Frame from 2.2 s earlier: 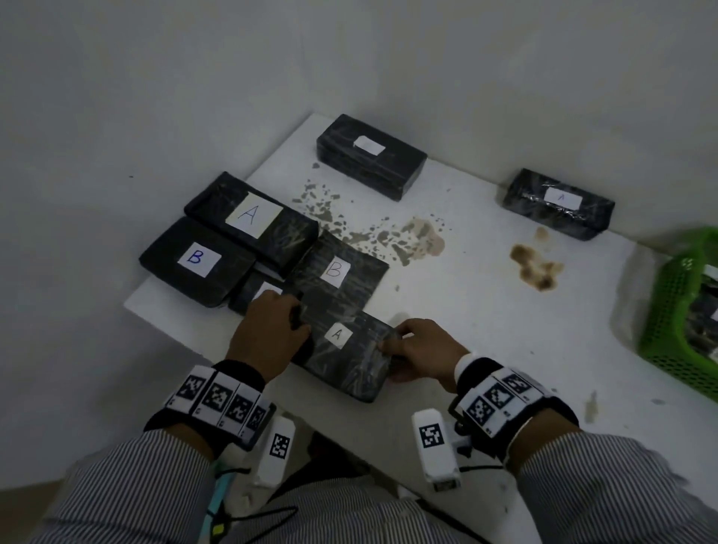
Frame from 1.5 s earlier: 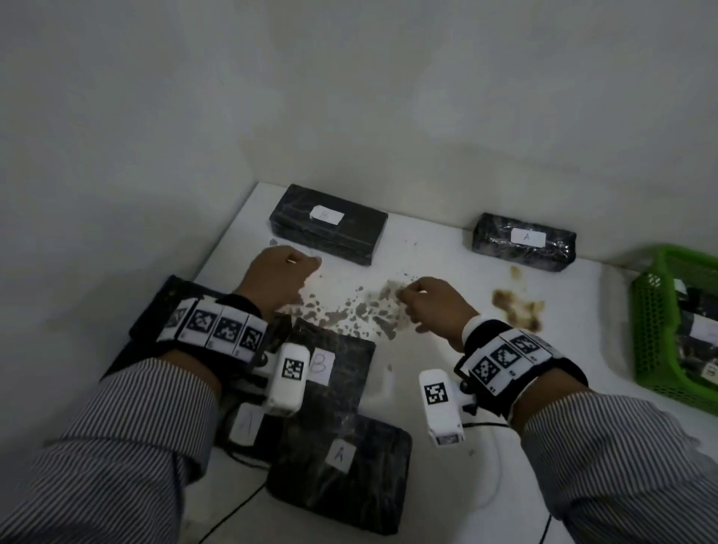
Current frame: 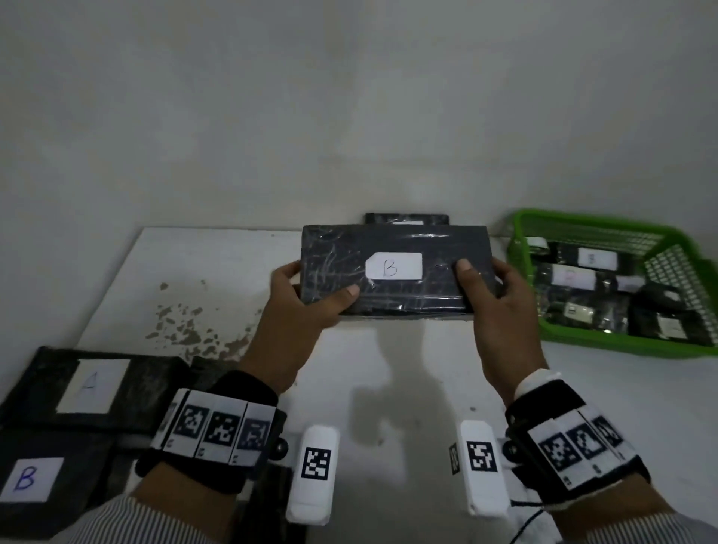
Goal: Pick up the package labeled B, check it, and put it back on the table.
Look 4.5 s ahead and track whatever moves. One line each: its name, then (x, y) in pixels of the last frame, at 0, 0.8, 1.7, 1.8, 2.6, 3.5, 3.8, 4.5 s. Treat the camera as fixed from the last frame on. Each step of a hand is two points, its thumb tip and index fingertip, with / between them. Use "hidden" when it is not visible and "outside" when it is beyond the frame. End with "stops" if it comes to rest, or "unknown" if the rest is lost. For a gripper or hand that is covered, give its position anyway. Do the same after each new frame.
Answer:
large black box package labeled B: (396, 270) (549, 336) (507, 341) (504, 341) (498, 338) (502, 324) (501, 320) (506, 325)
left hand: (354, 288)/(312, 266) (534, 363)/(466, 329) (474, 325)/(418, 323) (470, 324)/(415, 322) (429, 302)/(403, 319) (472, 338)/(420, 310) (486, 341)/(407, 289) (457, 318)/(447, 325)
right hand: (461, 263)/(468, 253) (581, 358)/(613, 307) (525, 336)/(585, 301) (536, 326)/(584, 295) (575, 289)/(572, 303) (522, 326)/(569, 294) (530, 311)/(578, 275) (525, 323)/(565, 285)

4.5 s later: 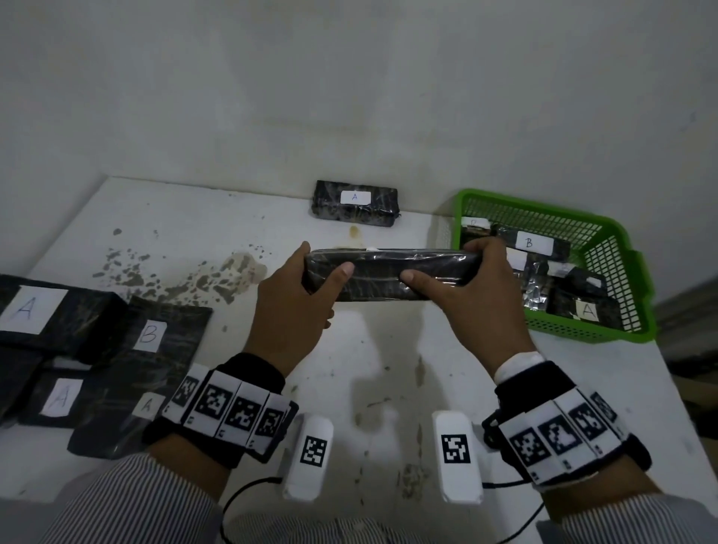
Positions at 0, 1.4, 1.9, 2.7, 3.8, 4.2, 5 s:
large black box package labeled B: (390, 275) (390, 274) (389, 293) (385, 287) (387, 269) (391, 260) (375, 281)
left hand: (345, 264)/(329, 267) (309, 238)/(319, 272) (362, 259)/(318, 237) (367, 286)/(319, 241) (330, 256)/(330, 261) (304, 256)/(328, 265) (360, 245)/(380, 258)
right hand: (405, 272)/(460, 247) (466, 233)/(461, 244) (411, 259)/(465, 243) (395, 288)/(461, 244) (414, 261)/(454, 233) (489, 204)/(457, 211) (407, 239)/(391, 253)

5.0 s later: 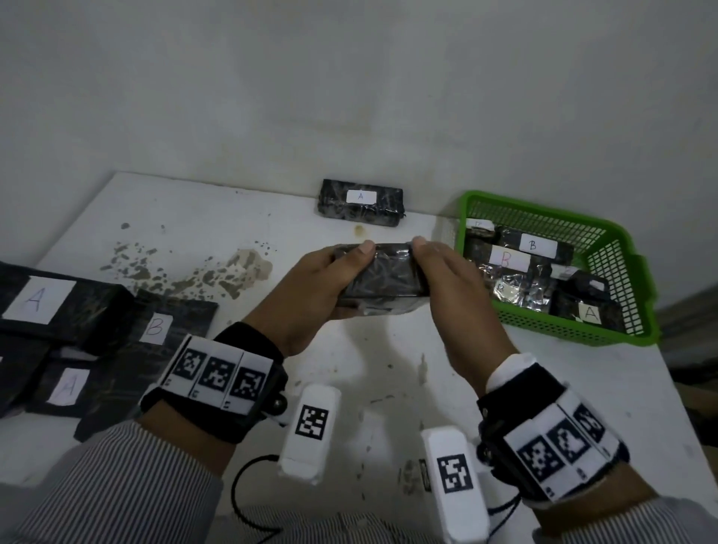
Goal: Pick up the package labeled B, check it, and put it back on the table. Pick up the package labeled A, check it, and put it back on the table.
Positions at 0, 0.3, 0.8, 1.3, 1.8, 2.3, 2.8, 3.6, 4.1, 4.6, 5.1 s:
large black box package labeled B: (383, 277) (385, 290) (346, 297) (380, 306) (381, 288) (359, 289) (343, 305) (225, 275) (128, 242) (122, 251) (110, 251)
left hand: (369, 241)/(387, 255) (374, 264)/(393, 266) (336, 251)/(360, 270) (361, 244)/(375, 256) (369, 264)/(372, 257) (338, 287)/(347, 293) (314, 308)/(317, 305) (153, 274)/(129, 269) (65, 233)/(65, 225) (76, 240)/(59, 253) (262, 202)/(256, 205)
right hand: (415, 236)/(398, 250) (403, 249)/(396, 267) (371, 298)/(366, 283) (384, 289)/(396, 256) (404, 257)/(399, 253) (408, 275)/(401, 274) (361, 332)/(367, 295) (256, 257)/(278, 243) (160, 239)/(166, 241) (165, 247)/(169, 258) (336, 213)/(345, 211)

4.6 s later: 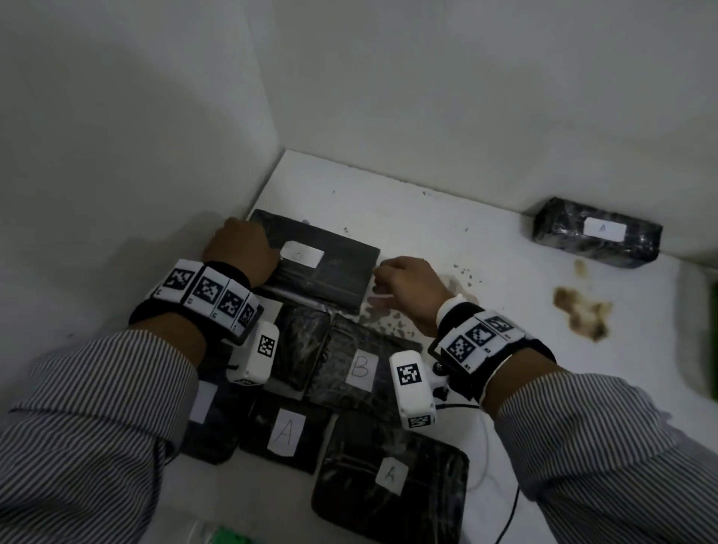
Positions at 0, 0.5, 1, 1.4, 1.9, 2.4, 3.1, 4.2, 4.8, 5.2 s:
narrow shiny black package labeled A: (597, 233) (597, 233) (602, 234) (649, 280) (694, 376) (688, 411) outside outside outside outside
left hand: (274, 249)/(259, 264) (511, 237)/(488, 233) (601, 231)/(560, 240) (626, 250)/(597, 265) (698, 332)/(629, 331) (680, 406)/(630, 359) outside/(716, 373) outside/(688, 346) outside/(672, 333) outside/(668, 336)
right hand: (373, 272)/(374, 284) (595, 259)/(597, 253) (644, 245)/(633, 240) (713, 270)/(703, 281) outside outside outside outside outside outside

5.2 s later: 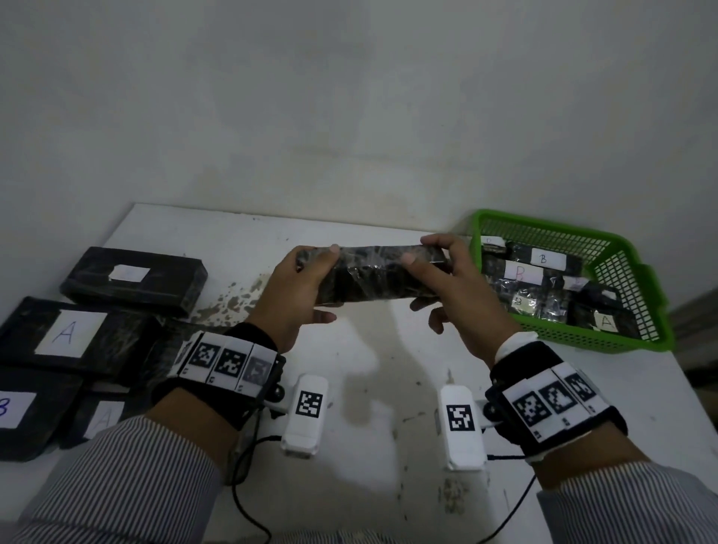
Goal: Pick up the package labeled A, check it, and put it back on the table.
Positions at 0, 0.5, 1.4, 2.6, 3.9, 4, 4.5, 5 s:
narrow shiny black package labeled A: (376, 274) (382, 278) (380, 271) (382, 268) (371, 288) (375, 291) (379, 272) (381, 270)
left hand: (334, 242)/(333, 255) (363, 258)/(343, 254) (338, 239)/(326, 230) (332, 242)/(336, 257) (321, 246)/(348, 266) (317, 249)/(344, 268) (325, 251)/(346, 273) (325, 260)/(335, 280)
right hand: (406, 255)/(421, 244) (396, 256)/(427, 257) (406, 251)/(426, 248) (427, 240)/(420, 251) (398, 264)/(422, 253) (401, 258)/(420, 260) (436, 239)/(410, 251) (425, 240)/(410, 237)

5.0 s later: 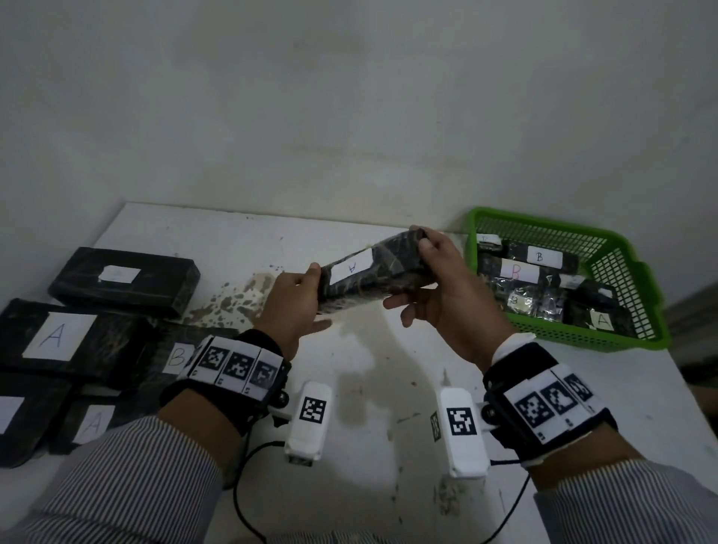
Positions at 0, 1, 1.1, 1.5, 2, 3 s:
narrow shiny black package labeled A: (374, 270) (375, 286) (379, 293) (366, 282) (371, 278) (232, 297)
left hand: (317, 260)/(328, 281) (356, 261)/(376, 260) (350, 262)/(370, 254) (317, 273)/(348, 285) (294, 238)/(324, 254) (182, 342)/(173, 359)
right hand: (418, 240)/(403, 237) (363, 300)/(380, 243) (370, 303)/(385, 248) (388, 325)/(401, 268) (389, 263)/(407, 261) (255, 315)/(272, 272)

